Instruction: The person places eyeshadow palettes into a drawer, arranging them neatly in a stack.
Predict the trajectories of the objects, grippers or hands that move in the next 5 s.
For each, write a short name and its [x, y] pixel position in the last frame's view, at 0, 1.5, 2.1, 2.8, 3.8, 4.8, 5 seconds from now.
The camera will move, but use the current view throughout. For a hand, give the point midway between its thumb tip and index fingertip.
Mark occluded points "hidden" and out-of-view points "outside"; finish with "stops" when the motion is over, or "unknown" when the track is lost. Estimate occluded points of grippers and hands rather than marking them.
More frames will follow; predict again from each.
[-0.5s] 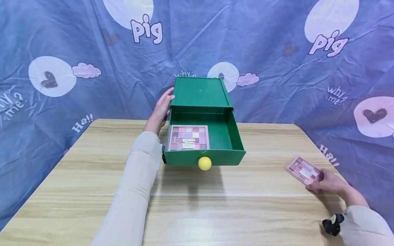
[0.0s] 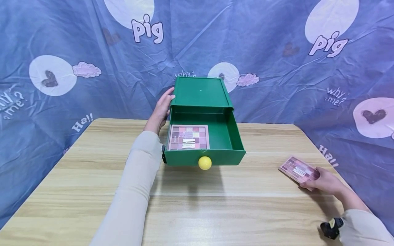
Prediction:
pink eyeshadow palette: [299, 171] [277, 137] [275, 124] [253, 112] [206, 123] [190, 136] [190, 136]
right hand: [316, 179] [292, 145] [293, 128] [270, 113] [221, 122] [203, 135] [202, 136]

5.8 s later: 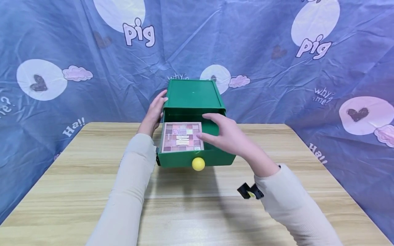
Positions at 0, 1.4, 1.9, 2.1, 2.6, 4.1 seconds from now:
pink eyeshadow palette: [183, 137] [183, 137] [182, 135] [182, 132] [184, 124] hidden
green drawer with yellow knob: [198, 143] [198, 143] [197, 141] [197, 138] [197, 131] [195, 116]
right hand: [204, 127] [198, 174] [197, 170] [197, 167] [197, 154] [195, 125]

